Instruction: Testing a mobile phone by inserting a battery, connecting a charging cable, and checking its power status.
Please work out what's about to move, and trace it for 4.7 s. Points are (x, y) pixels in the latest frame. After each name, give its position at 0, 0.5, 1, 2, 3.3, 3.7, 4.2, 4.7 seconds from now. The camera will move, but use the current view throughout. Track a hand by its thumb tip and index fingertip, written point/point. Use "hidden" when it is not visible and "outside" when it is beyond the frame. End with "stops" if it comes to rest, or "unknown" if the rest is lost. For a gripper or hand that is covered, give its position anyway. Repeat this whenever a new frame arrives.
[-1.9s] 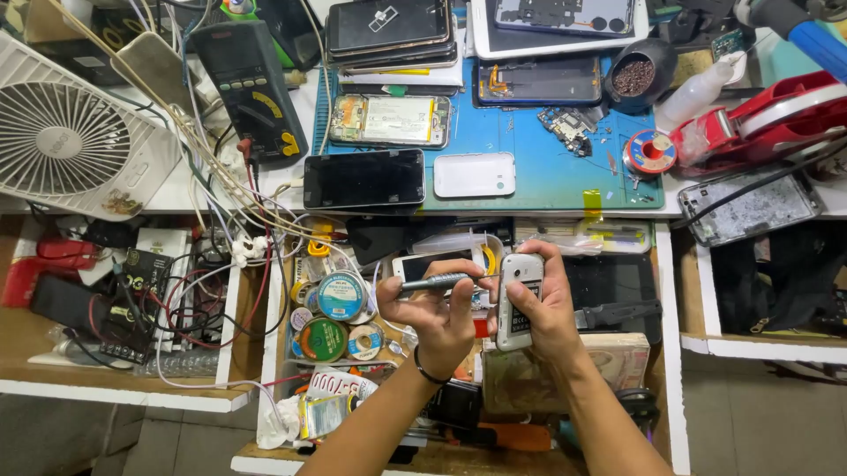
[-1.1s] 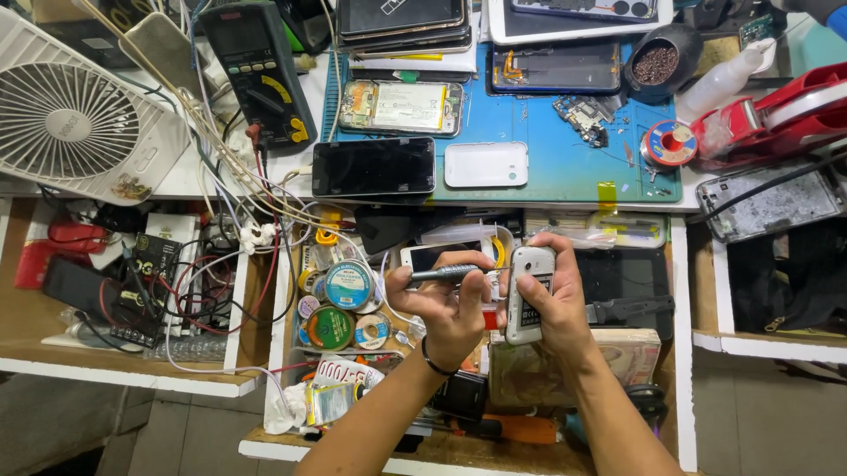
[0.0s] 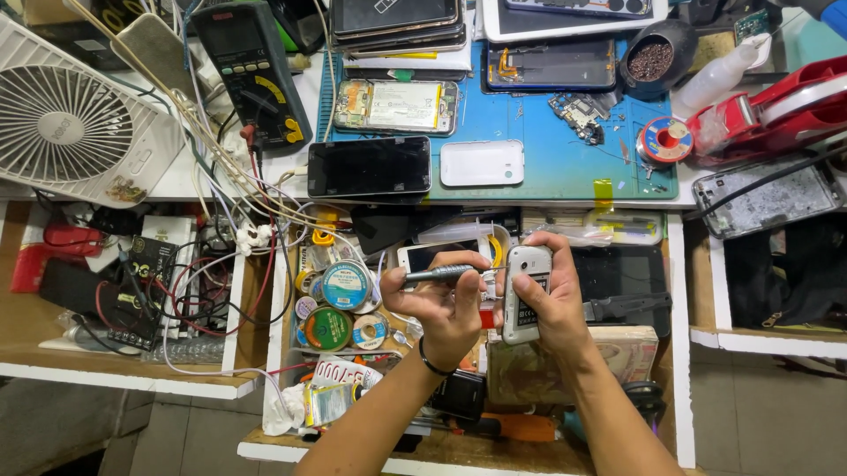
gray precision screwdriver: (441, 274) (441, 273) (441, 272) (455, 272) (456, 283) stops
left hand: (472, 272)/(407, 261) (472, 271)/(407, 261) (472, 271)/(407, 261) (494, 274)/(427, 266) (487, 286)/(420, 291) (491, 288)/(426, 293) (485, 280)/(419, 277) (484, 279)/(421, 279)

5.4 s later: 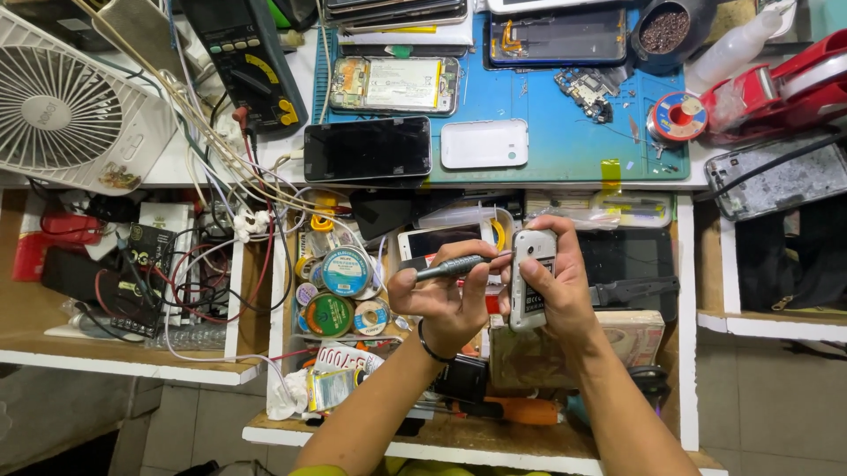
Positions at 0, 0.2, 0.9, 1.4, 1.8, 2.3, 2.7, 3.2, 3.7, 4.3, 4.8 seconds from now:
small white smartphone with black screen: (532, 279) (527, 274) (577, 268) (555, 271) (518, 230) (517, 259) (503, 255) (501, 259) (502, 262) (501, 264) (521, 273)
gray precision screwdriver: (453, 267) (460, 246) (449, 269) stops
left hand: (485, 267)/(416, 263) (487, 251)/(418, 230) (429, 293)/(448, 249) (574, 335)/(553, 252) (497, 253)/(507, 215) (512, 261)/(497, 184) (511, 259)/(510, 204) (508, 265)/(508, 213) (509, 266)/(511, 215) (512, 264)/(512, 217) (483, 242)/(498, 212)
right hand: (524, 262)/(534, 225) (521, 254)/(530, 219) (600, 237)/(542, 221) (582, 242)/(537, 218) (516, 248)/(565, 191) (520, 264)/(537, 191) (499, 274)/(529, 196) (491, 285)/(525, 200) (483, 288)/(525, 202) (481, 288)/(524, 198) (533, 277)/(507, 224)

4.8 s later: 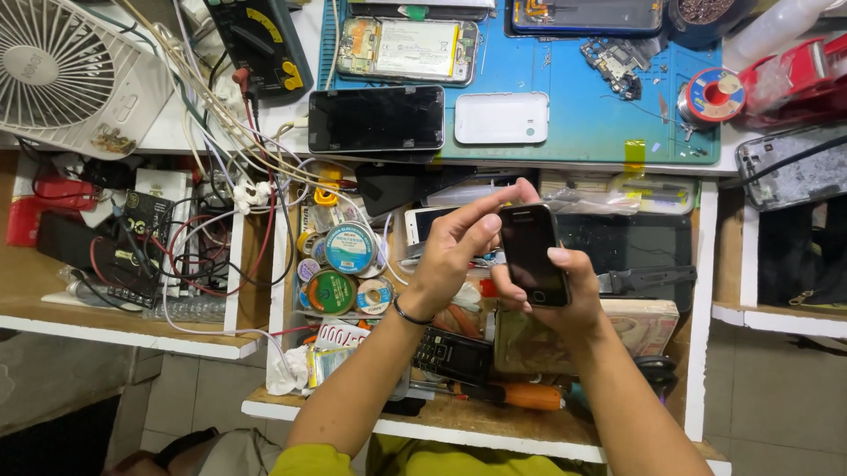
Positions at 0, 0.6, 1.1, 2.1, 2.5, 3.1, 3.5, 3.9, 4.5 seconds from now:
small white smartphone with black screen: (533, 255) (508, 230) (530, 219) (572, 219) (558, 207) (564, 208) (555, 213) (511, 244) (479, 259)
white charging cable: (386, 239) (386, 239) (386, 239) (386, 239) (381, 255) (355, 230) (359, 223) (347, 211) (346, 209)
left hand: (497, 221)/(513, 190) (476, 204)/(476, 178) (367, 177)/(371, 145) (314, 327)/(309, 314) (404, 315)/(409, 310) (479, 302)/(486, 285) (504, 251)/(511, 231) (467, 232)/(476, 205) (479, 271)/(474, 244)
right hand: (547, 260)/(520, 204) (538, 227)/(494, 214) (561, 218)/(512, 199) (580, 224)/(563, 208) (558, 221)/(570, 182) (570, 213)/(563, 189) (562, 220)/(547, 197) (485, 264)/(489, 237) (475, 290)/(472, 266)

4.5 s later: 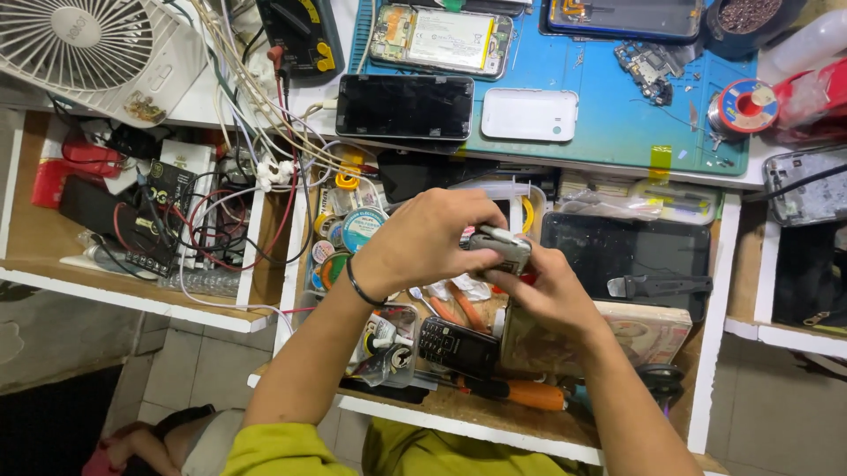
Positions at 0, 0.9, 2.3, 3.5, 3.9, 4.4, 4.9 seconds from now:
small white smartphone with black screen: (498, 249) (573, 211) (555, 222) (516, 251) (491, 227) (491, 211) (488, 207)
white charging cable: (374, 187) (372, 185) (374, 198) (448, 134) (423, 112) (424, 102) (391, 111)
left hand: (499, 258)/(496, 231) (515, 235)/(524, 230) (496, 243)/(496, 261) (509, 252)/(513, 243) (487, 220)/(498, 213) (487, 205)/(496, 204) (475, 207)/(486, 199)
right hand: (490, 280)/(489, 256) (591, 207)/(574, 198) (562, 224)/(555, 216) (518, 272)/(505, 259) (562, 241)/(547, 205) (543, 236)/(525, 204) (540, 230)/(508, 240)

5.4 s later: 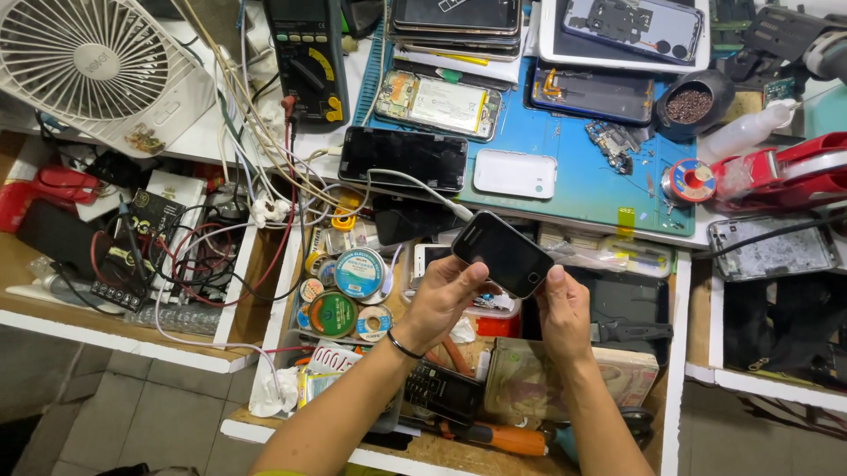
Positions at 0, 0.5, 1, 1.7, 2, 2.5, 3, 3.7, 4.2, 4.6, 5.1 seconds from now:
small white smartphone with black screen: (503, 254) (509, 256) (509, 255) (507, 254) (508, 256) (511, 258) (509, 259) (482, 250) (473, 253) (466, 257) (449, 266)
white charging cable: (394, 175) (398, 184) (398, 186) (396, 183) (395, 185) (398, 194) (397, 194) (407, 148) (408, 146) (410, 146) (394, 151)
left hand: (487, 267)/(494, 267) (487, 270)/(501, 270) (486, 271)/(496, 271) (483, 269)/(496, 264) (485, 271)/(496, 268) (488, 276)/(493, 274) (488, 275)/(495, 272) (456, 246)/(474, 245) (444, 245)/(471, 234) (435, 245)/(503, 249) (418, 257)/(481, 260)
right hand: (556, 266)/(521, 278) (568, 269)/(530, 266) (568, 265)/(528, 261) (564, 270)/(526, 269) (566, 268)/(529, 268) (570, 265)/(529, 265) (570, 268)/(529, 268) (525, 281)/(490, 295) (515, 289)/(483, 307) (503, 294)/(471, 317) (486, 302)/(479, 334)

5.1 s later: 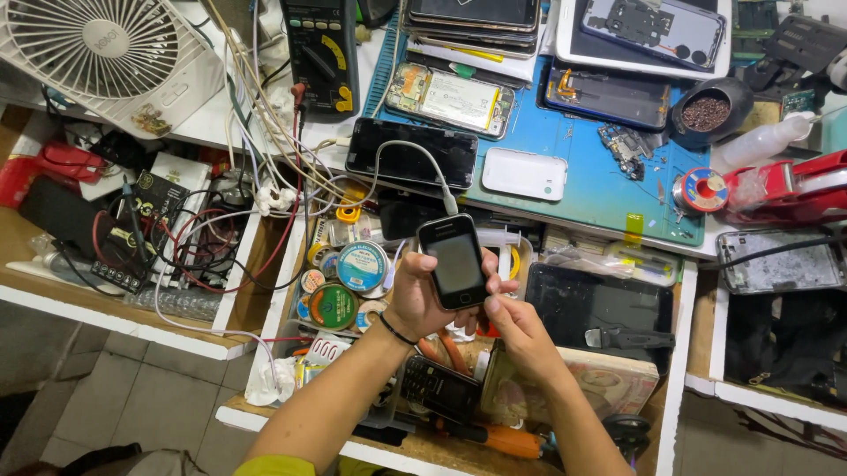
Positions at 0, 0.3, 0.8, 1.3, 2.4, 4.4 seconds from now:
small white smartphone with black screen: (454, 262) (431, 248) (426, 242) (423, 238) (419, 234) (429, 237)
white charging cable: (405, 143) (390, 132) (381, 129) (378, 127) (373, 122) (387, 123)
left hand: (423, 252)/(486, 258) (403, 248)/(457, 243) (400, 245)/(452, 235) (399, 242)/(447, 229) (397, 235)/(440, 222) (408, 234)/(448, 223)
right hand: (489, 301)/(480, 332) (476, 303)/(460, 325) (470, 309)/(458, 326) (466, 312)/(461, 329) (464, 312)/(459, 328) (366, 456)/(346, 449)

